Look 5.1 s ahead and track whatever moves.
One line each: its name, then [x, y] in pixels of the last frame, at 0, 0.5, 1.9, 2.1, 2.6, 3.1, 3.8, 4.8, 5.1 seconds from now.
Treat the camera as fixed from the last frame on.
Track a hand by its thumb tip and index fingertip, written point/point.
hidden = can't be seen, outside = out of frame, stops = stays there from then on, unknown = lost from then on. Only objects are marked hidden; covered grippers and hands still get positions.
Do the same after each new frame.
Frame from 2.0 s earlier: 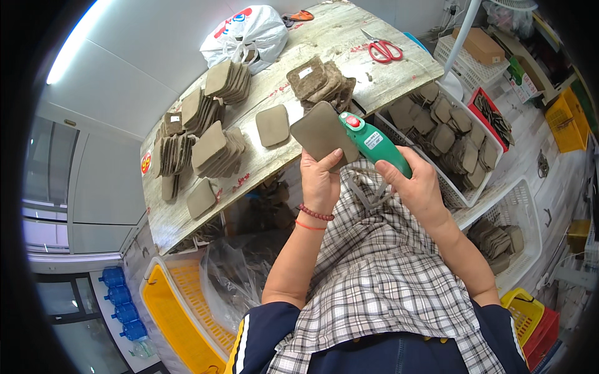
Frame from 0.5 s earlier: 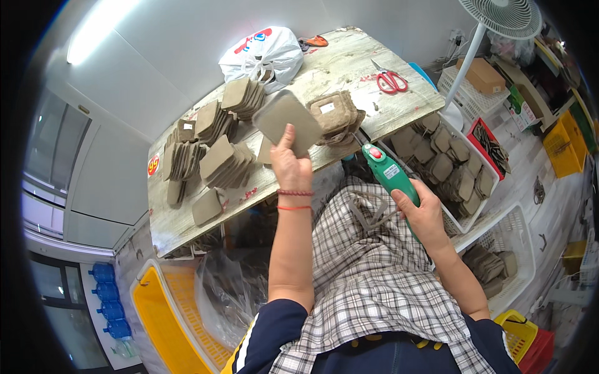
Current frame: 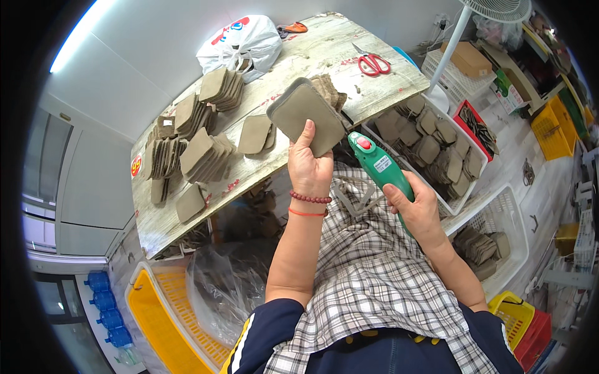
green electric fabric cutter: [383, 168] [392, 158] [402, 181] [404, 185] [397, 196] [386, 200] [403, 183] [383, 170] [388, 175]
khaki fabric pad: [306, 116] [333, 134] [345, 184] [329, 176] [321, 190] [333, 210] [256, 131] stops
khaki fabric pad: [323, 87] [323, 87] [323, 87] [323, 87] [323, 87] [323, 87] [323, 87] [289, 121] [311, 118]
left hand: [307, 122]/[301, 114] [337, 142]/[331, 128] [342, 187]/[347, 169] [324, 173]/[320, 159] [316, 179]/[316, 171] [335, 202]/[337, 187] [250, 136]/[236, 126] [282, 122]/[275, 115] [308, 124]/[299, 114]
right hand: [385, 187]/[387, 178] [394, 176]/[395, 171] [411, 197]/[407, 193] [414, 199]/[410, 200] [408, 211]/[405, 208] [398, 216]/[395, 206] [411, 196]/[408, 199] [389, 189]/[390, 183] [391, 196]/[393, 185]

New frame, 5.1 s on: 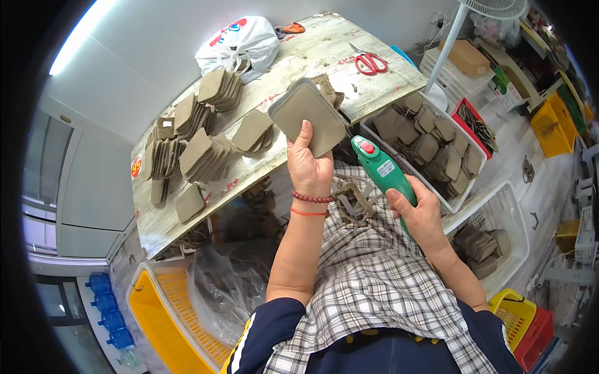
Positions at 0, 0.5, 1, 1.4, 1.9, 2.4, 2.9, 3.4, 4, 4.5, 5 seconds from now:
green electric fabric cutter: [385, 172] [392, 163] [406, 166] [409, 186] [399, 183] [401, 195] [396, 204] [385, 196] [375, 197] [399, 178] [405, 183]
khaki fabric pad: [307, 116] [329, 130] [339, 156] [338, 166] [345, 189] [323, 188] [335, 205] [329, 204] [330, 212] [240, 127] [252, 127]
left hand: [305, 122]/[296, 113] [330, 137]/[323, 123] [338, 160]/[337, 139] [333, 170]/[338, 147] [343, 189]/[349, 171] [323, 180]/[319, 167] [335, 197]/[338, 166] [326, 200]/[331, 153] [328, 200]/[331, 158] [230, 131]/[217, 121] [335, 100]/[296, 82]
right hand: [388, 193]/[390, 182] [396, 183]/[397, 175] [416, 185]/[413, 182] [419, 207]/[421, 190] [409, 199]/[407, 195] [412, 209]/[409, 206] [409, 219]/[407, 209] [396, 213]/[393, 203] [388, 212]/[385, 203] [409, 191]/[406, 195] [413, 196]/[410, 201]

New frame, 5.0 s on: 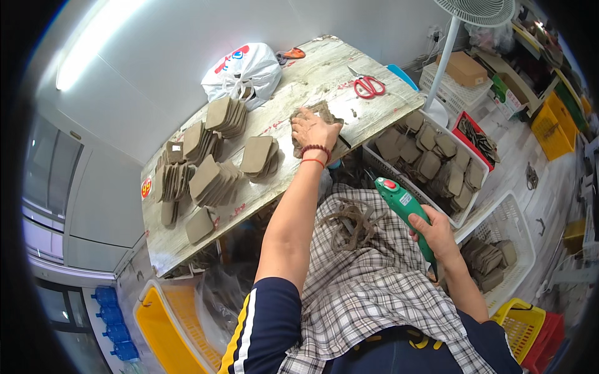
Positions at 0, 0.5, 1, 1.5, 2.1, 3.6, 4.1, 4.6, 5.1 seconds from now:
green electric fabric cutter: [404, 204] [396, 193] [390, 187] [398, 176] [418, 183] [398, 215] [381, 213] [402, 200] [405, 205]
khaki fabric pad: [313, 120] [288, 127] [317, 126] [344, 141] [353, 164] [336, 210] [339, 229] [253, 148] [256, 151]
left hand: [337, 126]/[298, 109] [288, 137]/[280, 127] [318, 137]/[311, 130] [346, 155]/[337, 144] [345, 174]/[343, 157] [333, 195]/[332, 187] [343, 217]/[343, 204] [245, 148]/[235, 138] [322, 126]/[300, 115]
right hand: [411, 215]/[410, 220] [400, 208]/[399, 204] [393, 204]/[394, 195] [400, 193]/[401, 187] [427, 198]/[424, 200] [408, 228]/[408, 222] [392, 226]/[391, 221] [410, 210]/[408, 215] [412, 213]/[410, 218]

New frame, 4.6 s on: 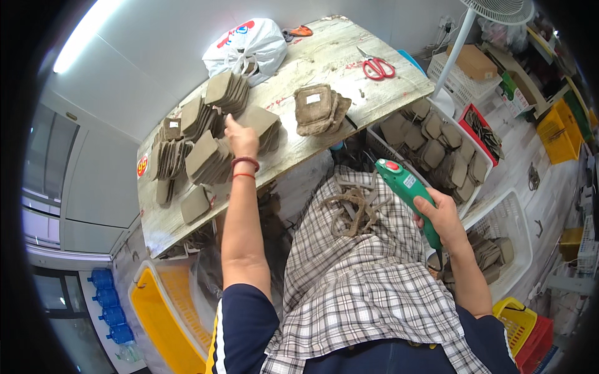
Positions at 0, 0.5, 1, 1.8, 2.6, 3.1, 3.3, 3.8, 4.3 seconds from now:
green electric fabric cutter: [409, 187] [411, 192] [391, 174] [404, 169] [422, 170] [421, 188] [417, 186] [416, 196] [404, 204]
khaki fabric pad: [313, 103] [317, 99] [277, 111] [346, 117] [364, 148] [364, 165] [369, 176] [347, 185] [343, 198]
left hand: [246, 125]/[235, 114] [328, 105]/[305, 92] [268, 111]/[273, 105] [345, 129]/[335, 118] [357, 157]/[353, 140] [348, 171]/[352, 152] [355, 182]/[358, 162] [338, 175]/[335, 162] [338, 183]/[337, 168]
right hand: [416, 198]/[414, 203] [419, 202]/[416, 207] [397, 190]/[397, 189] [405, 188]/[407, 181] [430, 185]/[427, 184] [429, 207]/[430, 194] [423, 204]/[426, 193] [424, 210]/[421, 207] [415, 221]/[414, 211]

